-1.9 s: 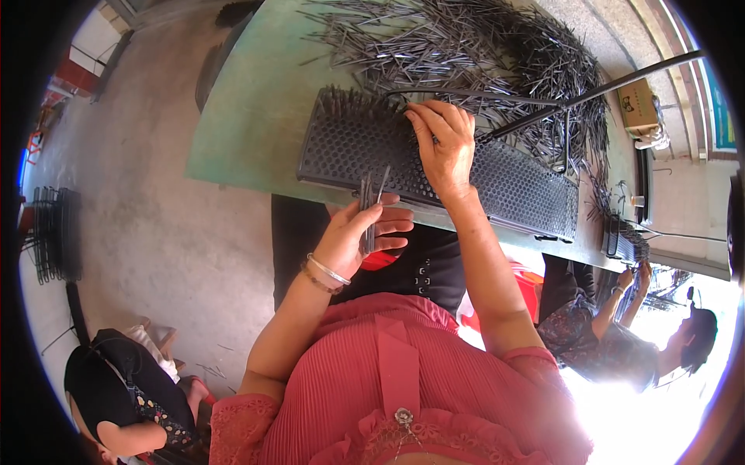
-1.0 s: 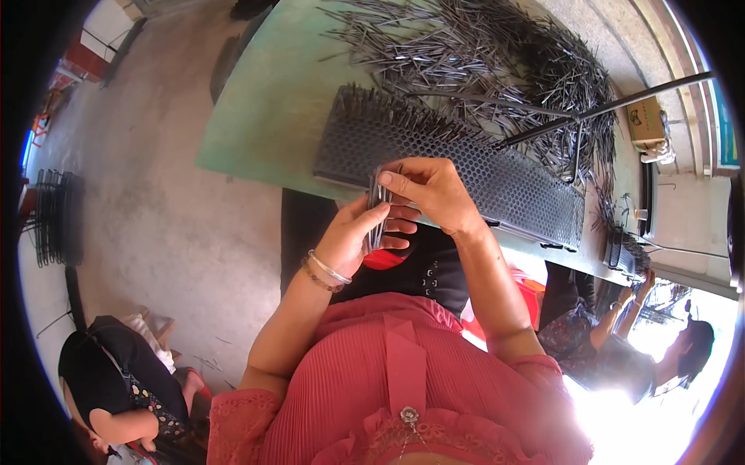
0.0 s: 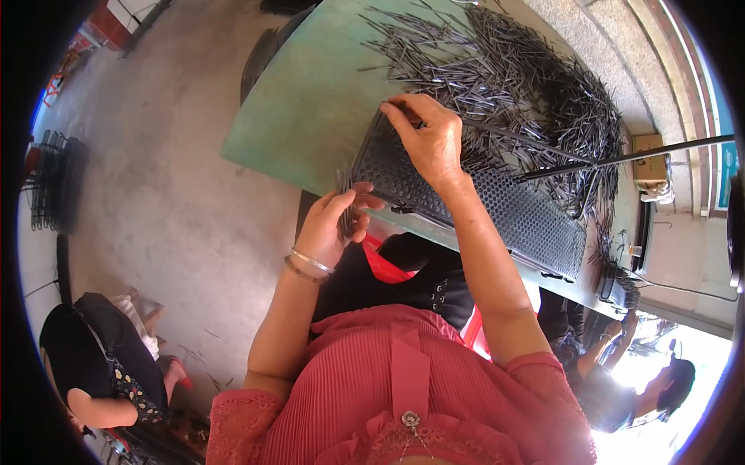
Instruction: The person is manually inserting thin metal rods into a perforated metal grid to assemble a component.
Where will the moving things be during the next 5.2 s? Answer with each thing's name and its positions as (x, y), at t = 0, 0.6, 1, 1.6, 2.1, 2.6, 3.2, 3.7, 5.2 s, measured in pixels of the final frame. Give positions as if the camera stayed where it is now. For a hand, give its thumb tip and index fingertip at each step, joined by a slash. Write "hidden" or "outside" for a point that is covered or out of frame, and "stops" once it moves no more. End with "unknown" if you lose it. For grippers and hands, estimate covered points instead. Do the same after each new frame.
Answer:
small bundle of thin dark metal rods: (346, 202) (345, 205) (352, 215) (369, 213) (376, 199) (360, 187) (374, 203) (382, 210) hidden
left hand: (352, 192)/(368, 188) (353, 196)/(369, 191) (356, 202)/(374, 199) (372, 202)/(393, 201) (379, 201)/(387, 198) (366, 187)/(382, 188) (381, 202)/(396, 211) (388, 203)/(408, 207) (359, 159)/(356, 140)
right hand: (389, 110)/(396, 103) (381, 117)/(382, 108) (395, 117)/(400, 107) (378, 187)/(379, 184) (394, 184)/(391, 178) (428, 115)/(429, 108) (414, 125)/(415, 115) (412, 135)/(412, 119) (417, 129)/(425, 115)

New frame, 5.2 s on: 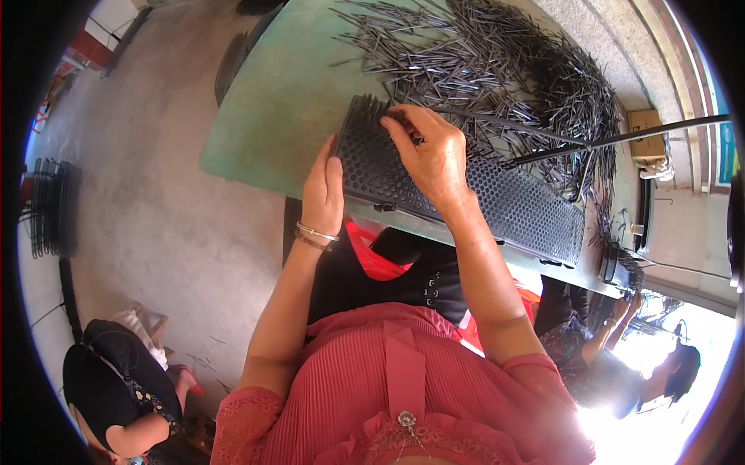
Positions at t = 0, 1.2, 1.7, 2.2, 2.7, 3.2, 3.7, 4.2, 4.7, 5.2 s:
large bundle of thin dark metal rods: hidden hidden hidden hidden hidden (440, 72) (417, 20) (423, 28) (442, 21) (410, 32)
left hand: (334, 159)/(331, 139) (331, 162)/(334, 143) (355, 63)/(332, 42) (443, 96)/(423, 59) (436, 86)/(432, 68) (430, 82)/(425, 67) (428, 40)/(420, 29) (440, 45)/(432, 42) (457, 31)/(452, 29) (423, 47)/(410, 36)
right hand: (391, 123)/(398, 107) (394, 128)/(402, 107) (420, 213)/(422, 200) (424, 247)/(424, 238) (425, 246)/(426, 241) (422, 246)/(423, 240) (422, 246)/(423, 243) stops

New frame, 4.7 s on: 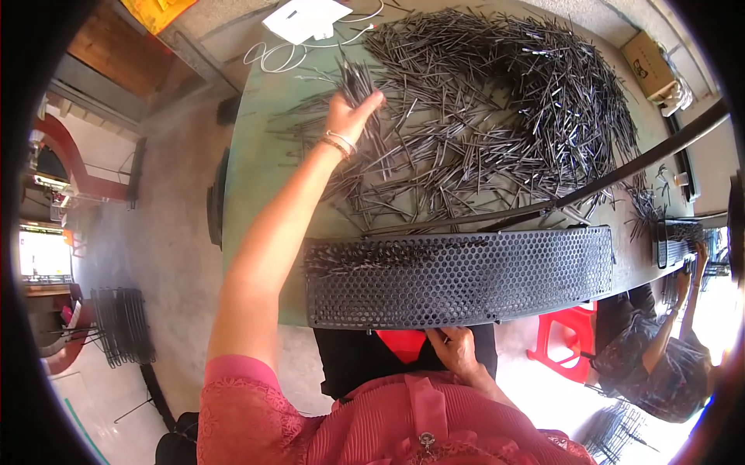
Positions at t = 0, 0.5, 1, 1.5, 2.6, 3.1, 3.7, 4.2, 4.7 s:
large bundle of thin dark metal rods: (359, 95) (342, 120) (300, 148) (410, 379) (407, 359) (415, 342) (417, 347) (424, 344) (422, 343)
left hand: (377, 98)/(375, 96) (360, 130)/(346, 120) (326, 152)/(326, 142) (423, 401)/(441, 373) (423, 370)/(434, 343) (431, 348)/(439, 329) (432, 355)/(438, 346) (440, 352)/(448, 339) (437, 346)/(444, 335)
right hand: (428, 332)/(432, 330) (428, 330)/(431, 328) (424, 343)/(422, 336) (439, 324)/(390, 315) (461, 282)/(452, 275) (470, 239)/(474, 228) (439, 281)/(442, 266) (478, 233)/(481, 219) (454, 248)/(454, 235)

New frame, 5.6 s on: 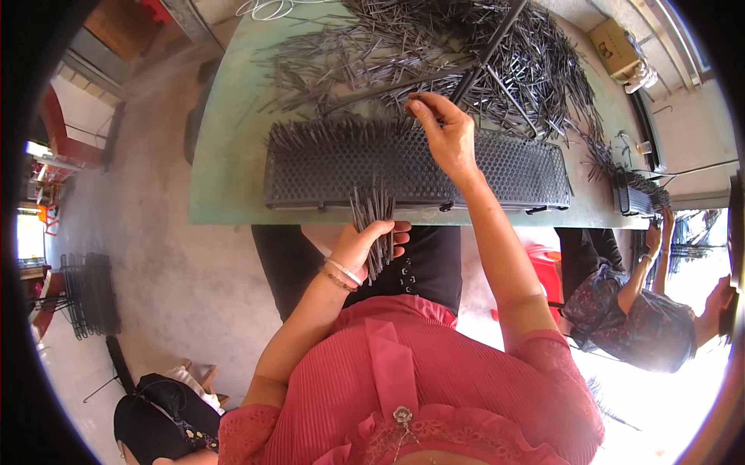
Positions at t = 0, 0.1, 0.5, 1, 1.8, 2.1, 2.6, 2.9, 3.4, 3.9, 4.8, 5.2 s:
large bundle of thin dark metal rods: (375, 228) (375, 226) (375, 226) (375, 224) (376, 225) (376, 225) (378, 225) (385, 227) (394, 229) (391, 226) (380, 219) (368, 225)
left hand: (390, 223)/(398, 221) (389, 223)/(396, 222) (389, 226)/(396, 224) (389, 226)/(395, 223) (389, 225)/(395, 220) (390, 227)/(394, 220) (392, 227)/(396, 220) (400, 230)/(404, 220) (411, 236)/(416, 226) (406, 226)/(412, 222) (395, 220)/(400, 210) (385, 219)/(389, 214)
right hand: (415, 107)/(414, 98) (410, 108)/(410, 99) (407, 114)/(410, 104) (408, 115)/(411, 102) (405, 118)/(411, 108) (395, 125)/(397, 114) (403, 123)/(403, 112) (396, 172)/(392, 173) (425, 146)/(419, 144) (434, 114)/(438, 108) (402, 177)/(404, 174) (419, 140)/(418, 134)

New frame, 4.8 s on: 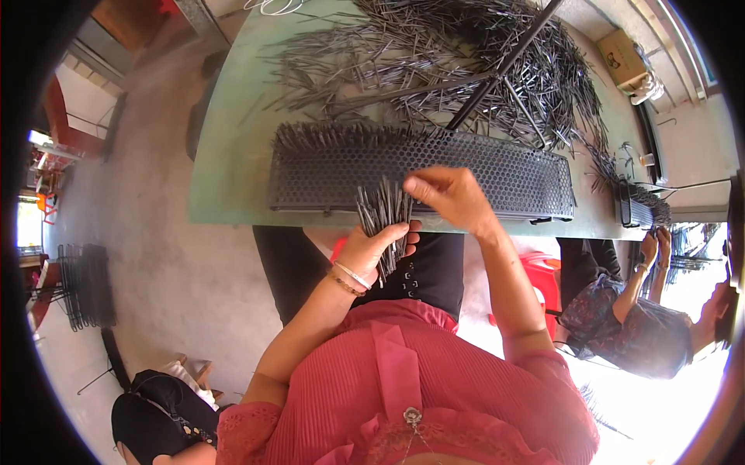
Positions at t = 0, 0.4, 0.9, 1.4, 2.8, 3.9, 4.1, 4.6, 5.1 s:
large bundle of thin dark metal rods: (387, 226) (374, 230) (376, 232) (372, 231) (311, 232) (316, 231) (319, 232) (311, 230) (293, 233)
left hand: (402, 227)/(407, 217) (392, 225)/(396, 220) (393, 231)/(400, 224) (388, 232)/(393, 226) (324, 226)/(330, 219) (332, 230)/(337, 223) (332, 230)/(339, 224) (325, 228)/(332, 216) (307, 225)/(310, 214)
right hand: (411, 184)/(412, 181) (430, 148)/(429, 141) (410, 119)/(414, 110) (399, 136)/(395, 122) (326, 117)/(330, 108) (331, 124)/(332, 114) (326, 133)/(326, 120) (318, 165)/(324, 153) (305, 185)/(309, 182)

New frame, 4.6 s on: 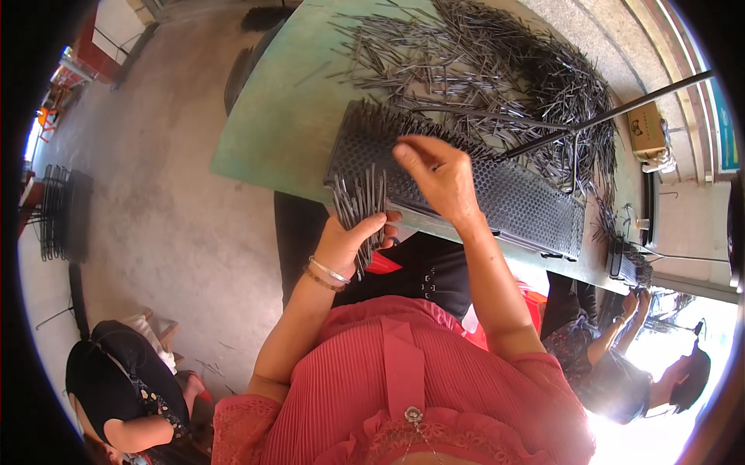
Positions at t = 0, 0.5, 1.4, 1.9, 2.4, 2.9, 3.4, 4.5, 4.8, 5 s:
large bundle of thin dark metal rods: (362, 216) (342, 214) (325, 210) (312, 210) (327, 209) (342, 209) (335, 214) (344, 214) stops
left hand: (380, 218)/(386, 207) (361, 209)/(364, 199) (347, 205)/(346, 197) (329, 201)/(332, 193) (347, 203)/(350, 193) (361, 203)/(367, 197) (344, 204)/(352, 197) (359, 209)/(366, 206) stops
right hand: (398, 154)/(401, 143) (373, 170)/(373, 167) (370, 153)/(368, 136) (353, 114)/(354, 103) (348, 174)/(347, 171) (365, 159)/(365, 153) (365, 249)/(353, 233) (384, 111)/(392, 102) (366, 123)/(372, 109) (362, 125)/(363, 113)

